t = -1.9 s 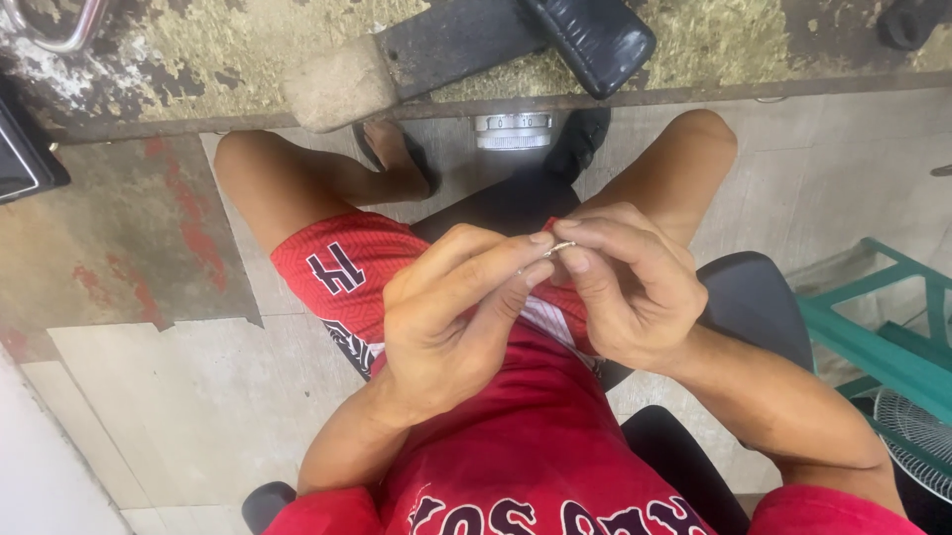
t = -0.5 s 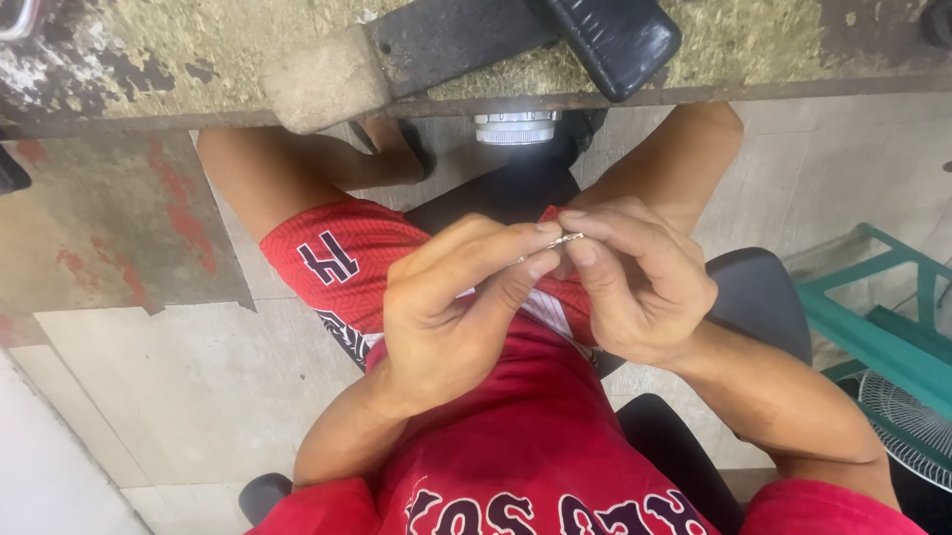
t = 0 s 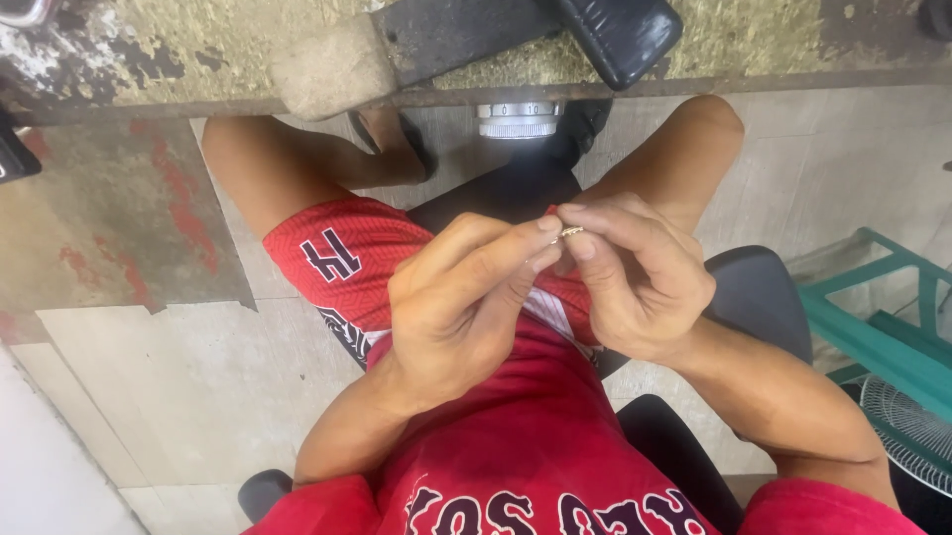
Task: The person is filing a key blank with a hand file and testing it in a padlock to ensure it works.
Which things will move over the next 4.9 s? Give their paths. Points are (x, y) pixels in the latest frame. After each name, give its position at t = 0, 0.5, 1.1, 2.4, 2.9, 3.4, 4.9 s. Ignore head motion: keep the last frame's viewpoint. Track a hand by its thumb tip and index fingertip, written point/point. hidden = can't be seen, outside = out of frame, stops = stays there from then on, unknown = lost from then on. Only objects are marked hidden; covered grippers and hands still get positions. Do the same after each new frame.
small metal key blank: (565, 235) (560, 233) (514, 226) (232, 92) (250, 99) (229, 92) (259, 87)
flat metal hand file: hidden hidden outside outside hidden hidden (485, 119)
left hand: (542, 255)/(550, 232) (536, 248)/(543, 226) (500, 253)/(500, 216) (200, 122)/(188, 94) (233, 109)/(213, 92) (193, 124)/(199, 89) (233, 103)/(233, 86)
right hand: (576, 233)/(569, 210) (571, 237)/(566, 208) (578, 236)/(570, 200) outside unknown

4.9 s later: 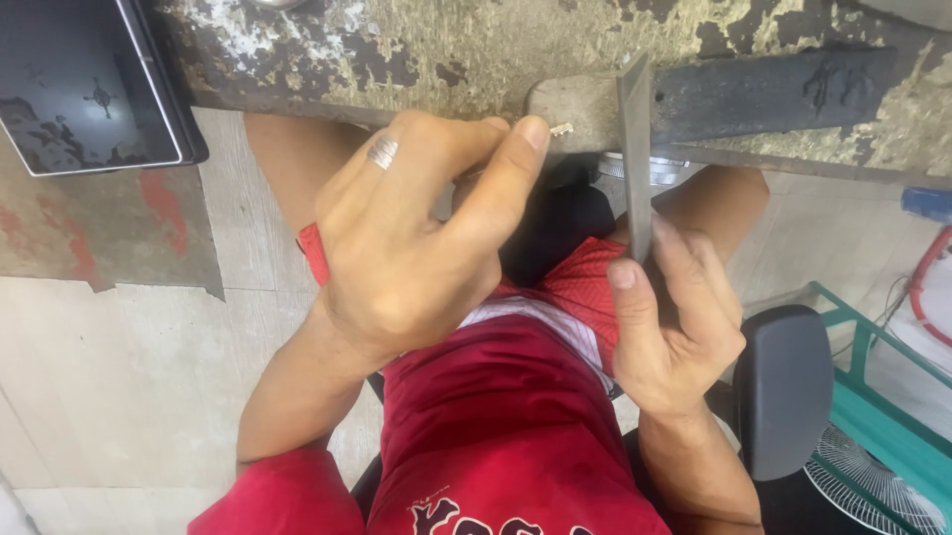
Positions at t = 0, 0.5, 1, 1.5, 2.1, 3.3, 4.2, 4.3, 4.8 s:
flat metal hand file: (637, 166) (634, 171) (628, 179) (619, 170) (605, 174) (614, 189) (614, 196) (621, 207) (609, 219)
left hand: (510, 139)/(537, 127) (523, 139)/(534, 134) (516, 140)/(531, 129) (478, 158)/(532, 121) (535, 169)/(533, 136) (488, 161)/(538, 131) (470, 146)/(539, 127) (472, 142)/(542, 130) (488, 142)/(537, 116)
right hand: (620, 263)/(648, 224) (606, 252)/(628, 215) (610, 261)/(654, 220) (602, 255)/(642, 207) (592, 278)/(615, 231) (608, 281)/(634, 241) (618, 280)/(646, 246) (618, 288)/(656, 255) (617, 303)/(656, 271)

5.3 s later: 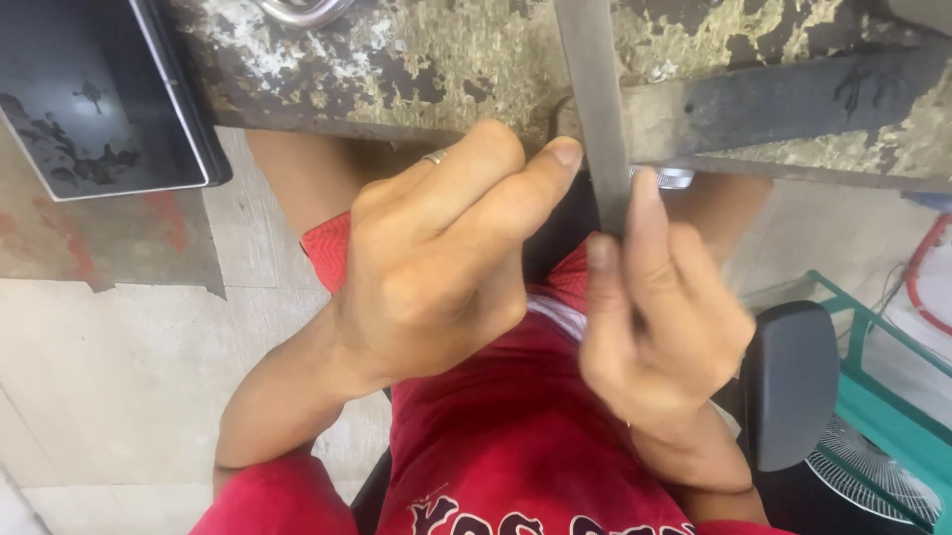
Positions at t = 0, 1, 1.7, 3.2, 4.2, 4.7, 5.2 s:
small metal key blank: hidden (586, 144) hidden (588, 153) (581, 164) (586, 157) (591, 149)
flat metal hand file: (598, 107) (681, 125) (588, 92) (636, 177) (622, 200) (615, 225) (677, 116)
left hand: (500, 165)/(565, 146) (494, 150)/(557, 144) (527, 157)/(563, 153) (541, 184)/(549, 166) (547, 171)/(552, 164) (503, 191)/(567, 146) (504, 178)/(559, 148)
right hand: (611, 238)/(644, 178) (651, 253)/(706, 201) (603, 209)/(633, 156) (632, 275)/(673, 237) (621, 282)/(656, 244) (621, 304)/(658, 275) (650, 257)/(700, 200)

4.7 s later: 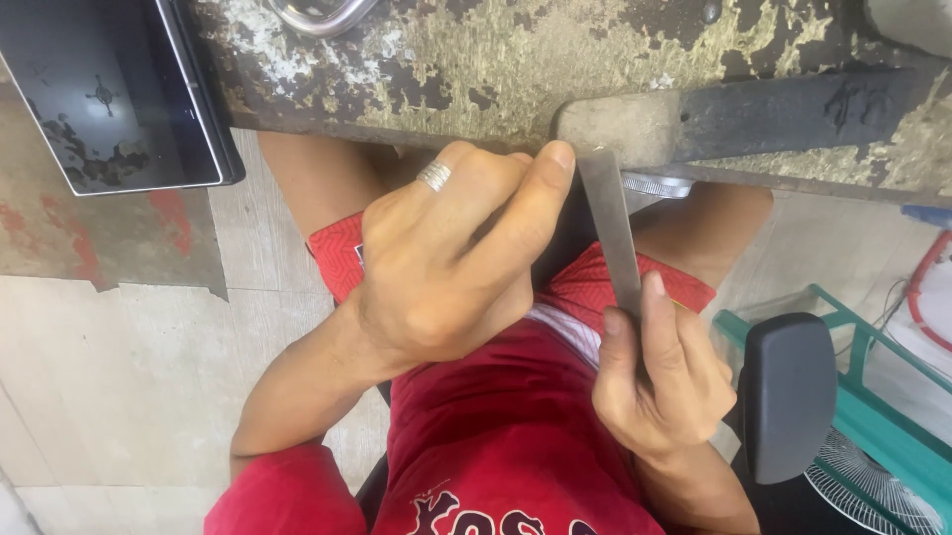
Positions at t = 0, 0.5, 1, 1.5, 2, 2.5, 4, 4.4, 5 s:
flat metal hand file: (613, 233) (673, 128) (614, 235) (727, 140) (610, 221) (614, 205) (641, 163) stops
left hand: (503, 194)/(565, 153) (505, 182)/(557, 155) (515, 163)/(558, 153) (508, 176)/(563, 163) (516, 178)/(565, 157) (528, 168)/(557, 161) (528, 163)/(551, 166) (528, 194)/(552, 159) (525, 195)/(557, 155)
right hand: (617, 311)/(653, 283) (644, 263)/(693, 209) (617, 320)/(659, 294) (675, 268)/(744, 224) (620, 314)/(656, 295) (621, 308)/(662, 286) (630, 267)/(671, 226) stops

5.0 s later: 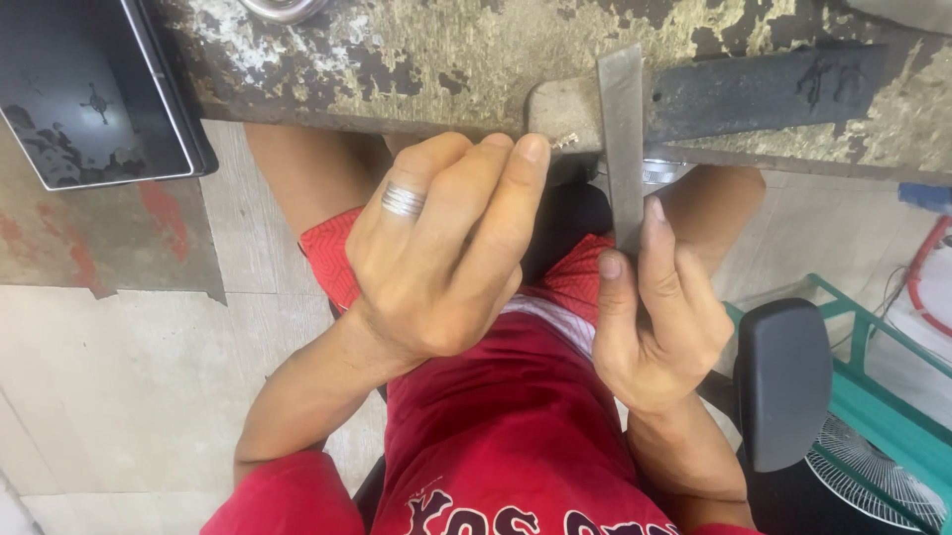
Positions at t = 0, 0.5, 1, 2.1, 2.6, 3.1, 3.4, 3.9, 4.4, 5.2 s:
flat metal hand file: (625, 152) (624, 155) (602, 219) (558, 93) (604, 228) (662, 120) (625, 187) (621, 187) stops
left hand: (498, 183)/(529, 141) (533, 166)/(536, 151) (480, 170)/(530, 136) (530, 134)/(529, 151) (520, 133)/(524, 148) (529, 133)/(527, 158) (534, 154)/(536, 150) (485, 168)/(542, 139) (524, 156)/(539, 135) (496, 159)/(533, 141)
right hand: (617, 253)/(654, 211) (616, 253)/(655, 209) (614, 299)/(650, 277) (587, 220)/(615, 177) (607, 311)/(645, 285) (630, 250)/(675, 181) (624, 287)/(657, 248) (622, 277)/(654, 238) (620, 271)/(653, 234) (615, 270)/(650, 231)

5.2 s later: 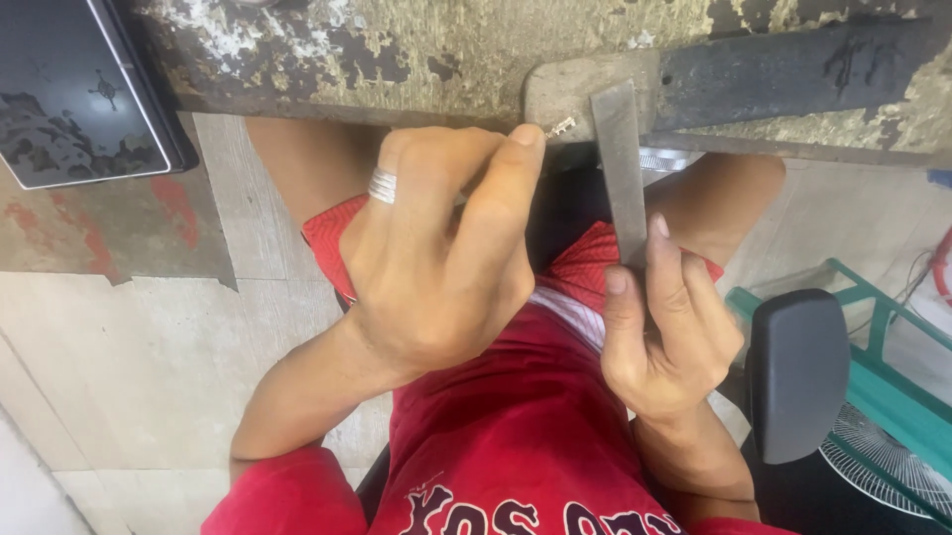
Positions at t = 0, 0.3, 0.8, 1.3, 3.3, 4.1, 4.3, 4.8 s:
flat metal hand file: (622, 178) (624, 178) (626, 176) (625, 179) hidden (649, 201) (618, 186) (622, 186)
left hand: (489, 154)/(529, 134) (486, 160)/(535, 133) (503, 150)/(530, 117) (523, 148)/(527, 130) (555, 135)/(561, 139) (486, 163)/(536, 121) (527, 143)/(534, 130) (533, 144)/(535, 138)

